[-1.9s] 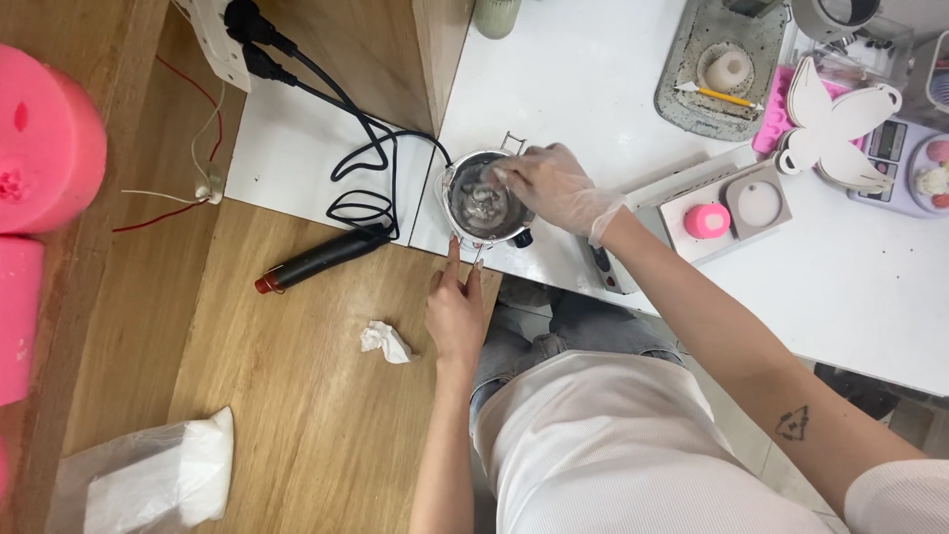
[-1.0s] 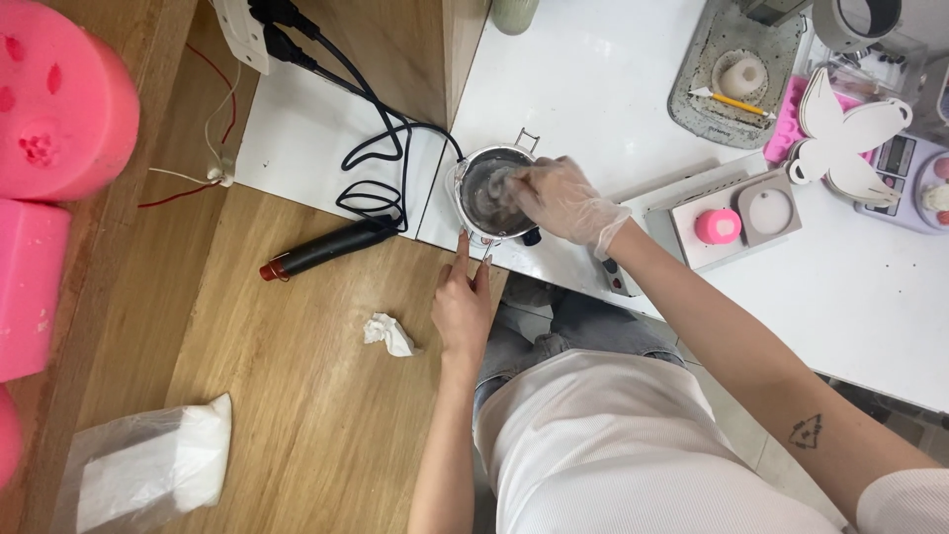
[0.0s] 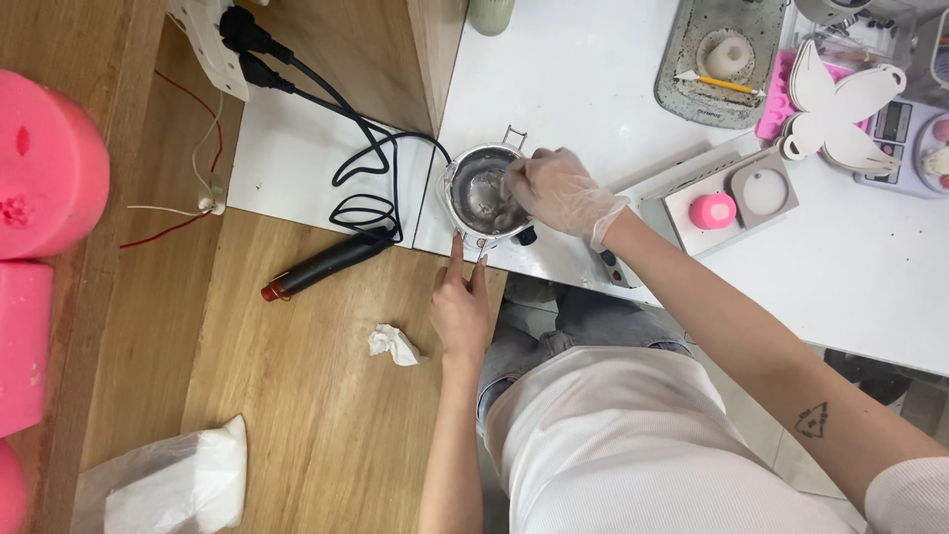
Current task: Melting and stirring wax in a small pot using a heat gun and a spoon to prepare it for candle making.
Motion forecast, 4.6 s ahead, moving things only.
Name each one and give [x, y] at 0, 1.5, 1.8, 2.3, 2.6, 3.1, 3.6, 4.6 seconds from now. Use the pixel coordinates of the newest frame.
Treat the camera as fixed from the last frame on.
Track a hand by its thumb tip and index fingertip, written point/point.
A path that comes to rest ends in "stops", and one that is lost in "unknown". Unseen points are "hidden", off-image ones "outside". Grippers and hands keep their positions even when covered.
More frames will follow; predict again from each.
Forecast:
small gold metal spoon: [507, 193] [502, 192] [497, 187] [500, 173] [496, 170] [505, 184] [491, 174] [503, 159]
right hand: [509, 178]/[512, 186] [509, 186]/[505, 188] [511, 185]/[511, 181] [512, 171]/[511, 169] [511, 171]/[509, 173] [515, 181]/[518, 179] [501, 180]/[497, 174] [505, 151]/[508, 162]

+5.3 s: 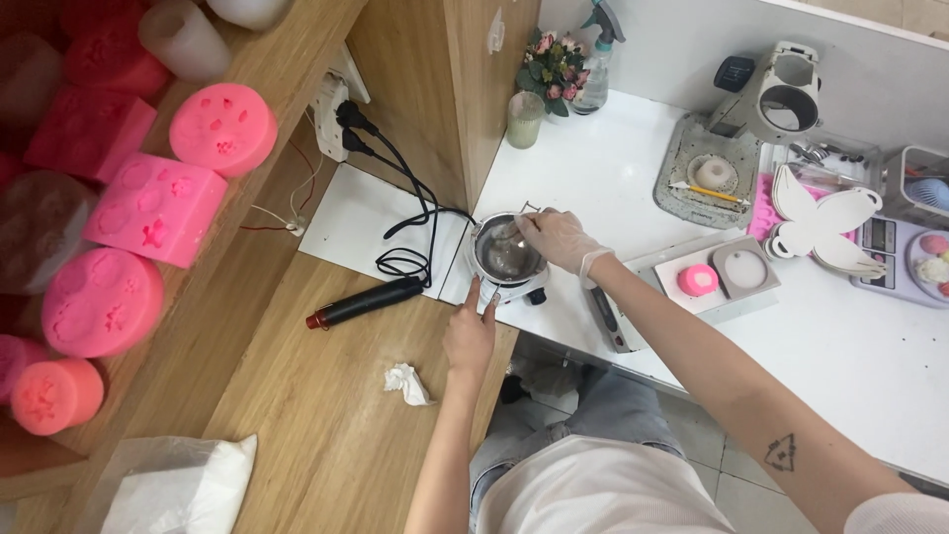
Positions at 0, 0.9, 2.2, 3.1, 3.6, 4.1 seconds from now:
small gold metal spoon: [513, 233] [517, 240] [523, 233] [523, 278] [525, 264] [522, 252]
right hand: [520, 217]/[520, 237] [520, 227]/[523, 244] [523, 221]/[532, 232] [539, 291]/[538, 283] [542, 271]/[537, 274] [530, 246]/[530, 256]

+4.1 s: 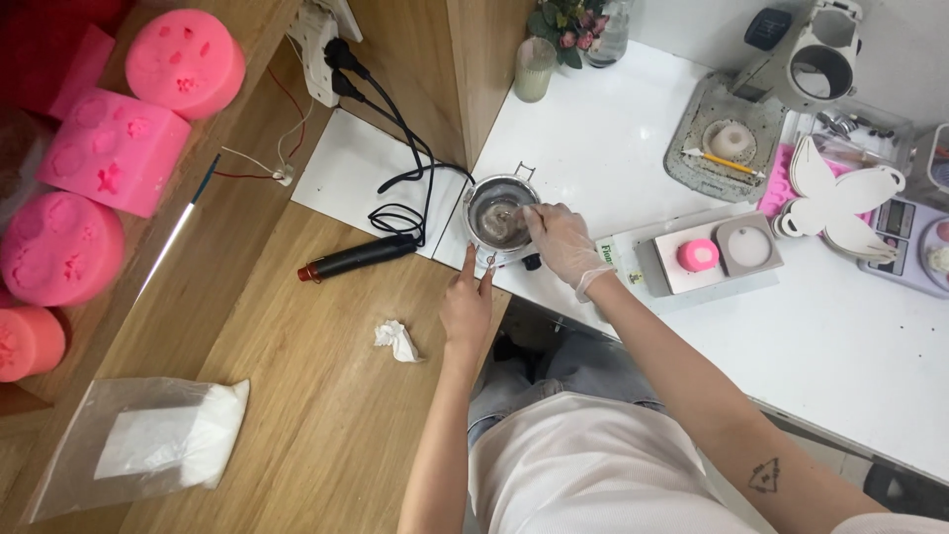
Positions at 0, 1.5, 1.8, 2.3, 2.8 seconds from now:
small gold metal spoon: [519, 217] [502, 202] [505, 205] [509, 203] [510, 197]
right hand: [528, 210]/[527, 221] [510, 188]/[512, 206] [516, 192]/[517, 212] [518, 186]/[522, 204] [514, 178]/[518, 204]

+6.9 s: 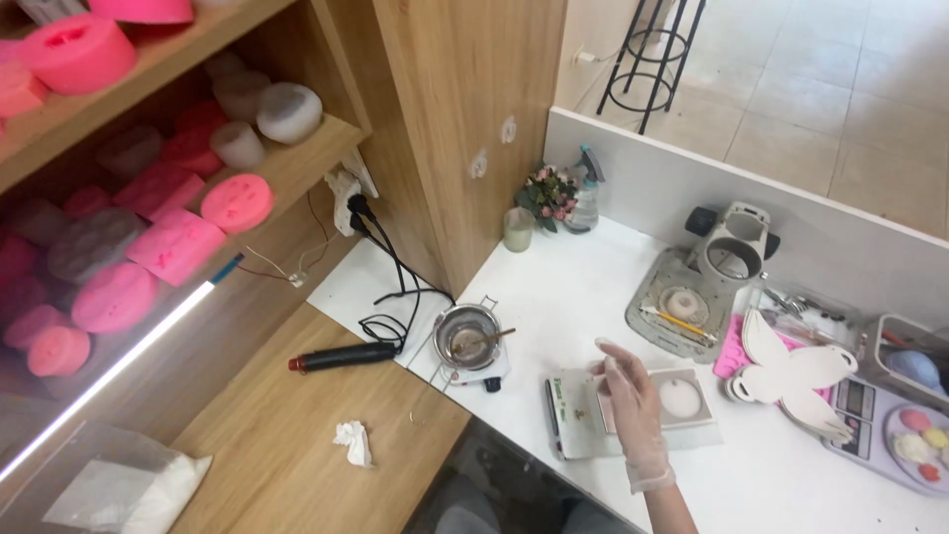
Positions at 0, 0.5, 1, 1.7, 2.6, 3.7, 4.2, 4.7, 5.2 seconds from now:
small gold metal spoon: [486, 340] [486, 340] [504, 316] [500, 294] [484, 337] [507, 355] [504, 357] [502, 357] [512, 353]
right hand: [607, 366]/[597, 350] [556, 348]/[565, 339] [535, 313]/[535, 317] [524, 312]/[524, 322] [522, 299]/[522, 320] [530, 301]/[526, 321] [526, 302]/[524, 322] [522, 301]/[522, 320] [529, 293]/[530, 310]

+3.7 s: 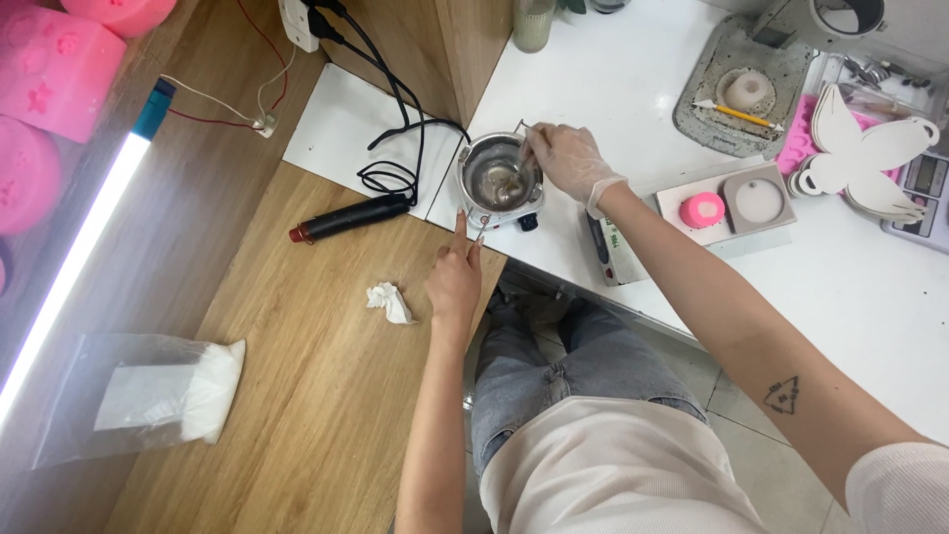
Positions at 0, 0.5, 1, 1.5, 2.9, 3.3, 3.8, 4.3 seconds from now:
right hand: [528, 131]/[523, 160] [522, 134]/[521, 162] [518, 133]/[518, 161] [525, 123]/[527, 147] [514, 123]/[514, 151] [523, 122]/[522, 149] [533, 114]/[530, 141] [534, 132]/[534, 160]

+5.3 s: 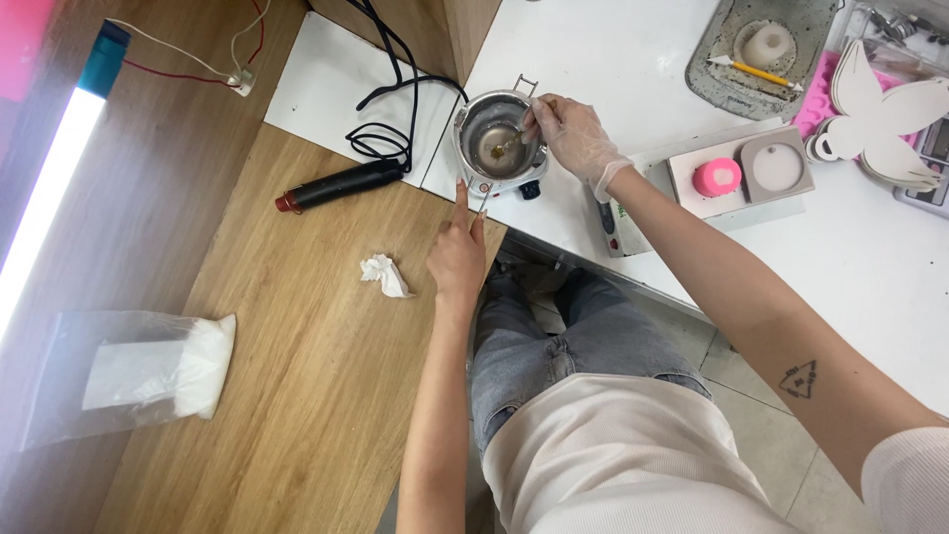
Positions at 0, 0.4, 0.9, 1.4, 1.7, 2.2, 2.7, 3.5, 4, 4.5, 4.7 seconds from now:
right hand: [534, 98]/[530, 127] [526, 102]/[520, 132] [521, 104]/[517, 136] [510, 111]/[510, 138] [520, 105]/[514, 137] [521, 105]/[516, 137] [512, 118]/[509, 143] [530, 103]/[520, 132] [519, 115]/[515, 139] stops

